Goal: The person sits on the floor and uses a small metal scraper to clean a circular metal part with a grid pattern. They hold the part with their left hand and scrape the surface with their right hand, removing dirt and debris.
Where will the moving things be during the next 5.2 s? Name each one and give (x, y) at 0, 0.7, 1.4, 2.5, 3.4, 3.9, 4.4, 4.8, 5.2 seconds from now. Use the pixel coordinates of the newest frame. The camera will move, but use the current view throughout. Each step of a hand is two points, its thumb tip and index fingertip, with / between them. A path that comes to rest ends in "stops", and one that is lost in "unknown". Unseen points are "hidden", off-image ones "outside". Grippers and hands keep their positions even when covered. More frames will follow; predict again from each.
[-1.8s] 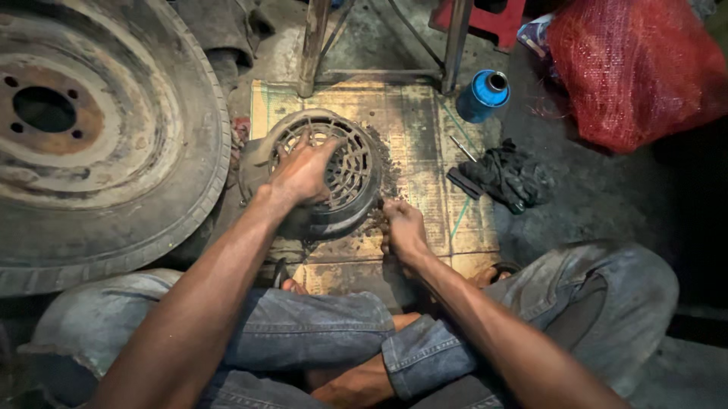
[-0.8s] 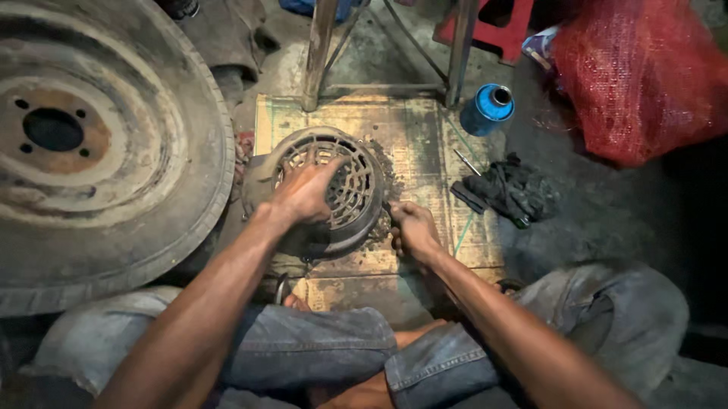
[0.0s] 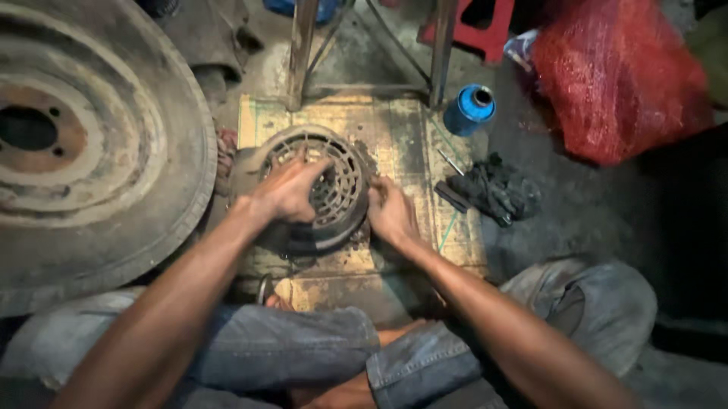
small metal scraper: (371, 182) (376, 187) (381, 192) (372, 197) (360, 207) (368, 199) (364, 213) (370, 195) (368, 203)
left hand: (300, 215)/(330, 156) (304, 210)/(328, 153) (340, 190)/(304, 138) (338, 201)/(300, 149) (312, 204)/(301, 150) (308, 208)/(301, 152) (312, 202)/(298, 149) (317, 206)/(300, 145) (302, 205)/(303, 147)
right hand: (373, 189)/(375, 181) (367, 205)/(365, 193) (378, 195)/(385, 184) (375, 203)/(376, 190) (364, 215)/(365, 202) (368, 206)/(367, 195) (368, 218)/(368, 224) (372, 200)/(369, 202) (372, 203)/(367, 203)

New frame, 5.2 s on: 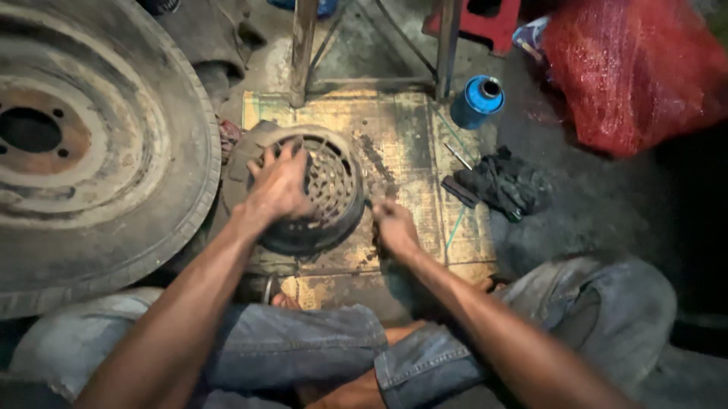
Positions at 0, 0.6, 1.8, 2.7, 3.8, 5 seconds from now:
small metal scraper: (370, 203) (369, 195) (371, 193) (370, 192) (363, 180) (364, 211)
left hand: (303, 206)/(303, 148) (303, 207)/(306, 152) (304, 218)/(308, 154) (303, 212)/(306, 151) (310, 201)/(314, 151) (283, 207)/(328, 157)
right hand: (374, 203)/(369, 203) (372, 203)/(371, 191) (376, 195)/(375, 192) (377, 194)/(373, 182) (368, 196)/(367, 188) (371, 218)/(371, 204)

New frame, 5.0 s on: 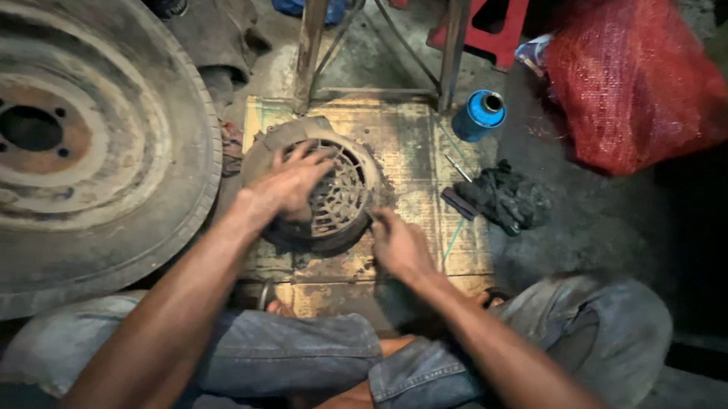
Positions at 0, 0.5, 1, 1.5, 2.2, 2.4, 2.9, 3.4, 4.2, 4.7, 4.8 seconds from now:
round grilled metal cover: (312, 187) (310, 180) stops
small metal scraper: (372, 215) (374, 208) (376, 202) (378, 196) (377, 211) (377, 208) (375, 209) (380, 192) (383, 192) (379, 202) (385, 194)
left hand: (291, 206)/(338, 160) (323, 212)/(332, 160) stops
right hand: (378, 222)/(378, 208) (373, 209)/(367, 197) (372, 210)/(369, 196) (375, 206)/(378, 197) (380, 216)/(381, 210) (381, 216)/(377, 209) (379, 217)/(385, 215) (384, 196)/(380, 196) (402, 212)/(392, 191) (391, 218)/(384, 197) (386, 205)/(384, 193)

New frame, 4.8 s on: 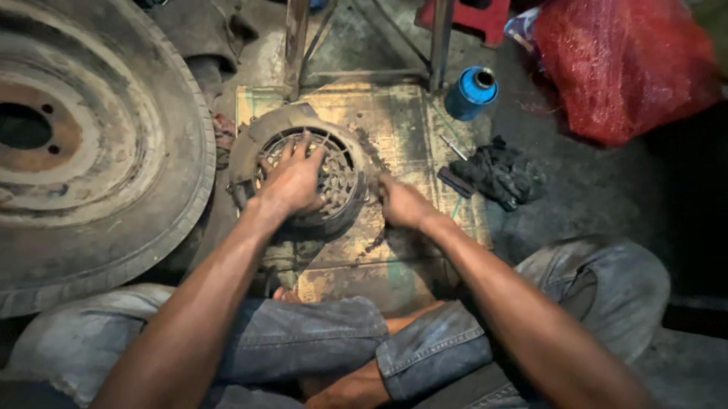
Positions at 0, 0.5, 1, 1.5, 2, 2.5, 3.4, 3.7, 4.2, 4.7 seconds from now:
small metal scraper: (379, 184) (379, 189) (375, 200) (379, 197) (380, 185) (367, 215) (370, 201) (370, 188) (371, 183) (368, 170)
right hand: (381, 195)/(378, 183) (379, 199)/(382, 190) (378, 208)/(380, 192) (388, 202)/(377, 189) (385, 189)/(383, 180) (371, 213)/(372, 206) (372, 202)/(382, 195) (373, 193)/(382, 192) (370, 187)/(375, 187) (365, 172)/(374, 170)

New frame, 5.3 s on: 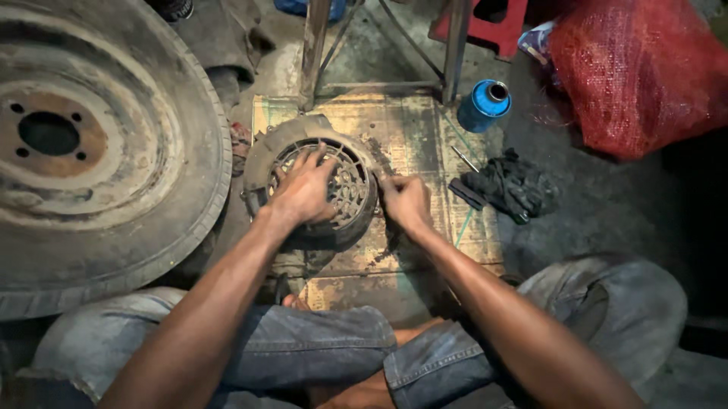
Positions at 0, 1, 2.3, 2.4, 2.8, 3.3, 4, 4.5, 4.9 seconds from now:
small metal scraper: (383, 180) (389, 206) (390, 197) (390, 196) (393, 186) (387, 185) (380, 218) (375, 216) (372, 220)
left hand: (331, 214)/(334, 157) (332, 213)/(336, 156) (333, 212)/(337, 155) (335, 213)/(336, 154) (357, 195)/(335, 152) (362, 201)/(322, 156) (333, 215)/(334, 147) (341, 214)/(328, 149) (332, 211)/(332, 156)
right hand: (386, 181)/(389, 189) (387, 203)/(397, 203) (389, 199)/(394, 190) (390, 195)/(397, 189) (389, 207)/(386, 189) (384, 197)/(386, 186) (387, 215)/(385, 208) (371, 225)/(374, 212) (366, 225)/(372, 212)

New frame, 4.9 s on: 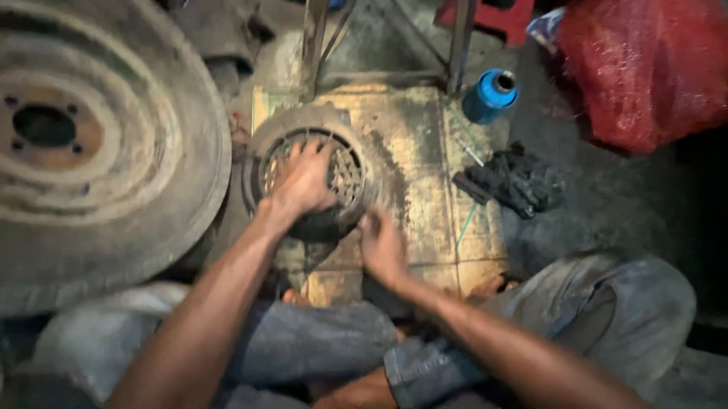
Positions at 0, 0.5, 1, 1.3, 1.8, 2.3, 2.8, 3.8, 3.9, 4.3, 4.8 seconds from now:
small metal scraper: (370, 212) (369, 216) (364, 219) (364, 218) (369, 220) (378, 215) (382, 198) (371, 196) (377, 189) (376, 178) (381, 196)
right hand: (364, 217)/(370, 205) (364, 222)/(370, 205) (365, 226)/(369, 215) (365, 225)/(371, 216) (369, 222)/(372, 215) (374, 218)/(376, 212) (380, 204)/(379, 198) (372, 198)/(376, 188) (374, 195)/(377, 185) (376, 188)/(380, 180) (386, 202)/(382, 188)

